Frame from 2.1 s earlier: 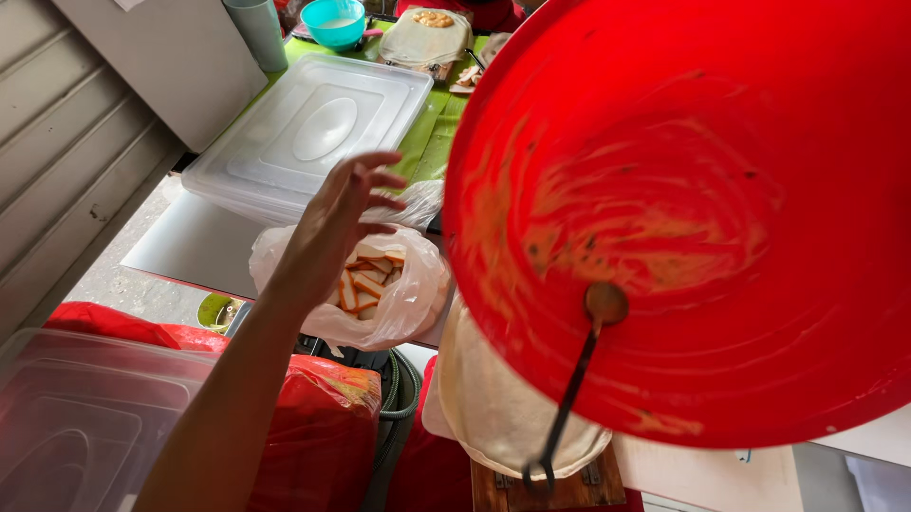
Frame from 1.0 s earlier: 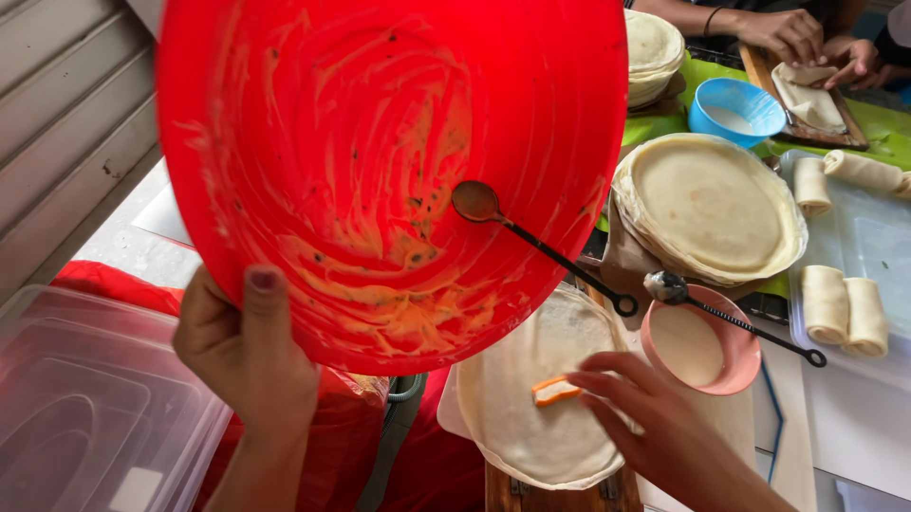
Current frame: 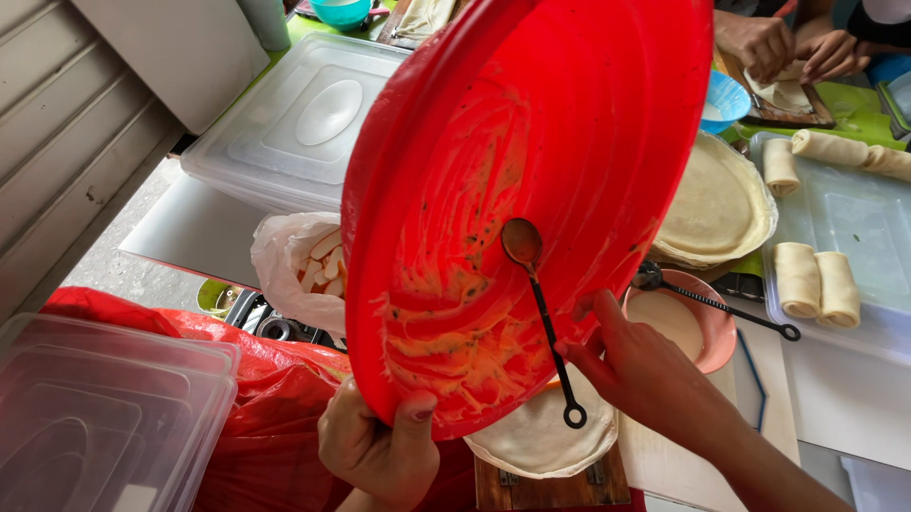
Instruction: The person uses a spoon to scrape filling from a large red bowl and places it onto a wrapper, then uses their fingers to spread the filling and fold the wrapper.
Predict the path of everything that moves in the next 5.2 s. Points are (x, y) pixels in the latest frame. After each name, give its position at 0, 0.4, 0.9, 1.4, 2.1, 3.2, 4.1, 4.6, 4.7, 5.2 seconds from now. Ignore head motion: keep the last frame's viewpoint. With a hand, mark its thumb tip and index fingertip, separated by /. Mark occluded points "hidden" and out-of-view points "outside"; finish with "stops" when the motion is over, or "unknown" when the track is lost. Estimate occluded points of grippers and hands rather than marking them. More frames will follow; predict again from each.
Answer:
large red plastic bowl: (520, 192) (529, 186) (577, 182) (572, 186) (545, 192) (558, 197) (534, 192) (509, 191) (505, 193) (542, 194)
black long-handled spoon: (542, 310) (546, 297) (597, 268) (582, 280) (581, 292) (556, 326) (533, 385) (611, 345) (610, 350) (563, 303)
left hand: (423, 400)/(396, 423) (442, 417)/(410, 421) (462, 422)/(418, 438) (449, 426)/(418, 424) (431, 406)/(399, 423) (411, 373)/(390, 394) (390, 355)/(375, 390) (371, 353)/(359, 391) (374, 352)/(361, 391) (415, 363)/(391, 396)
right hand: (568, 359)/(586, 335) (563, 389)/(590, 385) (653, 314)/(618, 300) (638, 327)/(602, 291) (629, 342)/(590, 298) (597, 355)/(559, 322) (597, 400)/(582, 361) (626, 386)/(619, 378) (646, 389)/(620, 356) (610, 323)/(580, 300)

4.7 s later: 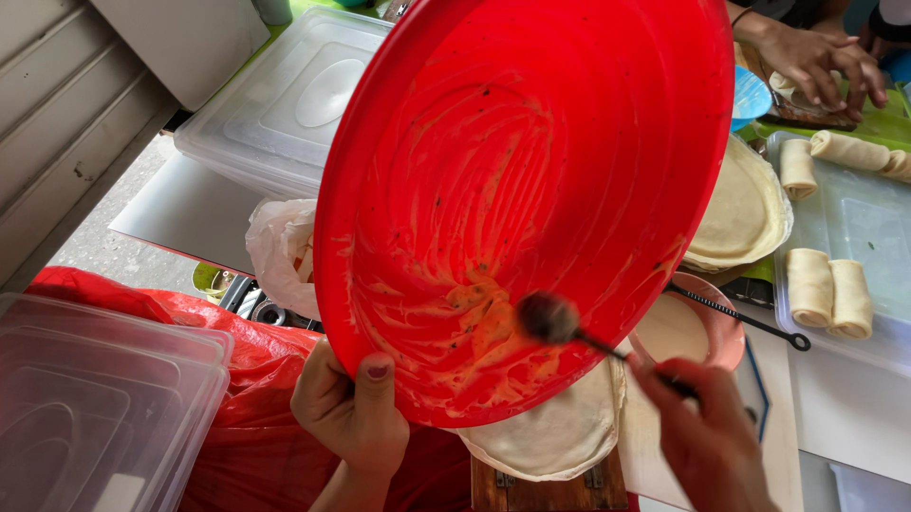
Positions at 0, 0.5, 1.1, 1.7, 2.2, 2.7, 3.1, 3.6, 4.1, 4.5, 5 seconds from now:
large red plastic bowl: (524, 192) (564, 196) (605, 187) (613, 183) (619, 185) (610, 175) (631, 167) (614, 185) (642, 199) (649, 215) (629, 229)
black long-handled spoon: (619, 356) (574, 306) (584, 303) (608, 287) (603, 279) (623, 282) (611, 302) (592, 330) (562, 335) (565, 363) (590, 347)
left hand: (379, 357)/(363, 395) (422, 371)/(395, 402) (476, 413)/(418, 428) (468, 410)/(420, 432) (488, 412)/(439, 422) (520, 381)/(445, 401) (584, 331)/(502, 362) (488, 327)/(431, 360) (539, 358)/(461, 380) (524, 361)/(460, 380) (467, 352)/(426, 381)
right hand: (654, 397)/(630, 363) (622, 330)/(593, 305) (627, 335)/(571, 300) (643, 326)/(609, 298) (644, 313)/(618, 287) (655, 345)/(634, 296) (576, 400)/(555, 340) (619, 374)/(591, 339) (600, 372)/(563, 342) (589, 389)/(556, 359) (608, 382)/(587, 344)

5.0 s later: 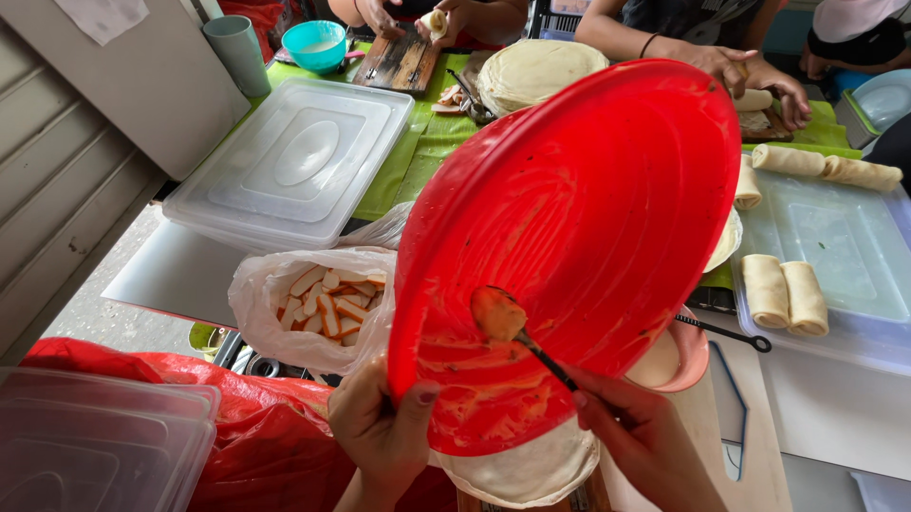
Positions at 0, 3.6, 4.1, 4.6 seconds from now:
large red plastic bowl: (562, 256) hidden (333, 235) (358, 229)
black long-handled spoon: (558, 370) hidden (469, 354) (476, 362)
orange and white crab stick slice: (519, 411) (519, 411) (517, 419) (563, 448)
right hand: (578, 402)/(555, 367) (598, 436)/(580, 407) (561, 425)/(512, 400) (577, 450)/(569, 454)

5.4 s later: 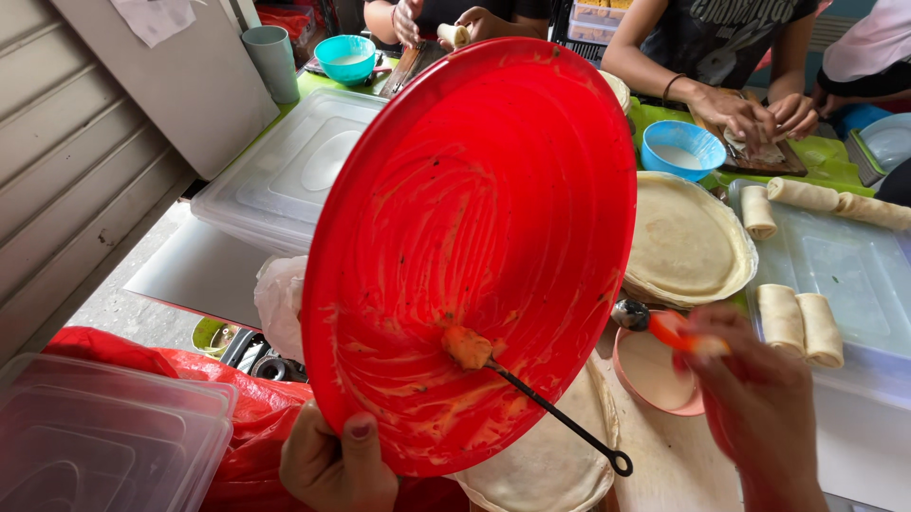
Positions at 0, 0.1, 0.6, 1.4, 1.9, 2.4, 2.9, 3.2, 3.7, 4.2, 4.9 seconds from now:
large red plastic bowl: (470, 256) (480, 257) (506, 267) (510, 273) (544, 280) (555, 273) (551, 275) (557, 281) (581, 293) (559, 293) (583, 292)
black long-handled spoon: (532, 394) (539, 398) (547, 393) (557, 420) (587, 423) (595, 427) (638, 503) (614, 493) (598, 462) (581, 479) (590, 482)
orange and white crab stick slice: (689, 337) (687, 277) (660, 85) (501, 249) (600, 120) (488, 186) (426, 394) (464, 425) (489, 192) (460, 264) (412, 378)
left hand: (361, 415)/(356, 448) (373, 418)/(370, 445) (445, 439)/(423, 452) (405, 422)/(397, 447) (467, 399)/(443, 443) (453, 377)/(428, 420) (394, 374)/(400, 410) (374, 372)/(377, 412) (413, 388)/(407, 424) (375, 390)/(371, 425) (379, 398)/(380, 427)
right hand: (700, 349)/(688, 326) (681, 289)/(671, 284) (663, 98)/(660, 76) (502, 267)/(485, 258) (610, 110)/(614, 125) (490, 179)/(497, 181) (450, 385)/(434, 373) (487, 422)/(465, 413) (496, 186)/(500, 185) (457, 413)/(449, 395) (452, 375)/(431, 352)

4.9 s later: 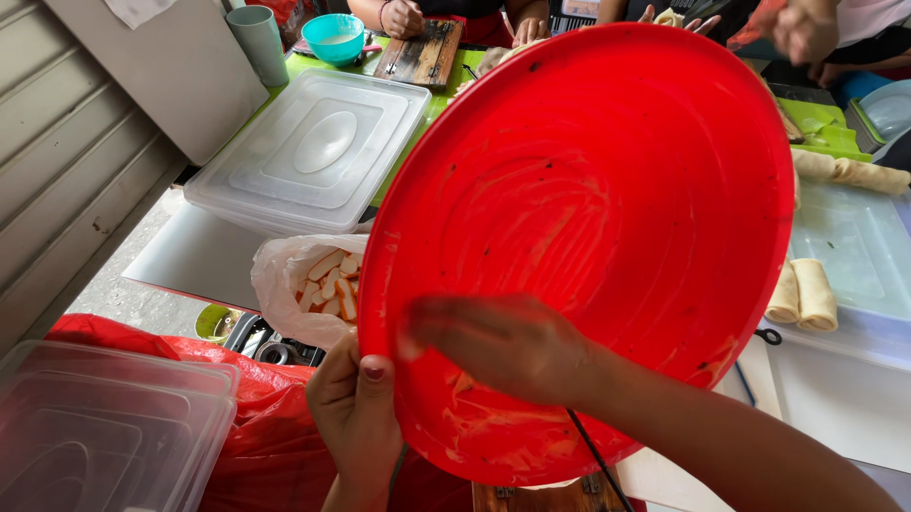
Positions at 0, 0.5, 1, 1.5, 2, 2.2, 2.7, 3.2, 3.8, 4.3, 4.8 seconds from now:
large red plastic bowl: (575, 253) (570, 258) (554, 262) (553, 245) (566, 251) (569, 247) (585, 266) (576, 259) (557, 247) (580, 270) (580, 249)
black long-handled spoon: (584, 435) (570, 424) (574, 447) (591, 401) (597, 408) (590, 406) (576, 418) (590, 409) (573, 414) (582, 414) (582, 401)
orange and white crab stick slice: (408, 341) (485, 257) (549, 189) (606, 129) (578, 156) (565, 168) (531, 200) hidden hidden (572, 135) hidden
left hand: (376, 360)/(379, 392) (385, 360)/(378, 396) (380, 363)/(371, 398) (437, 362)/(411, 407) (458, 371)/(424, 413) (440, 370)/(414, 414) (437, 375)/(414, 417) (473, 362)/(445, 409) (411, 362)/(396, 406) (456, 357)/(428, 407) (446, 362)/(418, 407)
right hand: (447, 339)/(426, 317) (500, 272)/(482, 258) (461, 395)/(444, 389) (600, 128)/(611, 134) (514, 161)/(520, 167) (466, 232)/(460, 226) (537, 208)/(515, 210) (550, 142)/(558, 132) (462, 351)/(440, 332) (570, 122)/(572, 138) (487, 228)/(495, 222)

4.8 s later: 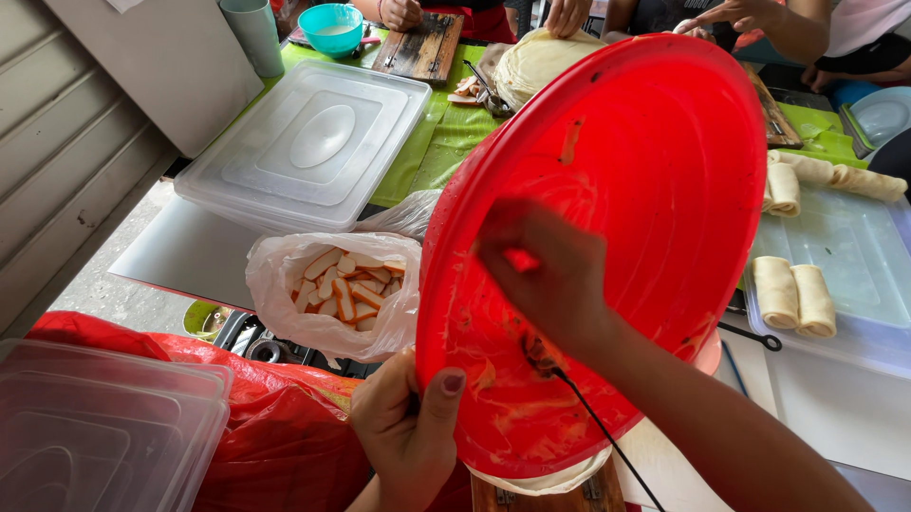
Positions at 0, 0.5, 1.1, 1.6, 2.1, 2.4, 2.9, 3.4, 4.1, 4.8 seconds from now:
large red plastic bowl: (591, 256) (568, 263) (573, 268) (577, 274) (602, 278) (595, 282) (573, 273) (579, 273) stops
black long-handled spoon: (591, 412) (576, 421) (580, 413) (568, 420) (570, 434) (566, 430) (551, 424) stops
left hand: (452, 371)/(421, 417) (432, 366)/(409, 417) (482, 382)/(436, 428) (454, 377)/(419, 421) (442, 383)/(407, 425) (449, 381)/(408, 425) (425, 376)/(392, 421) (439, 371)/(401, 418) (443, 377)/(404, 422) (436, 384)/(396, 426)
right hand: (493, 232)/(502, 226) (555, 247)/(554, 233) (559, 166)/(553, 165) (482, 295)/(475, 300) (562, 239)/(548, 234) (541, 227)/(532, 205) (540, 272)/(517, 265) (522, 313)/(495, 302) (554, 280)/(536, 265) (587, 250)/(574, 237)

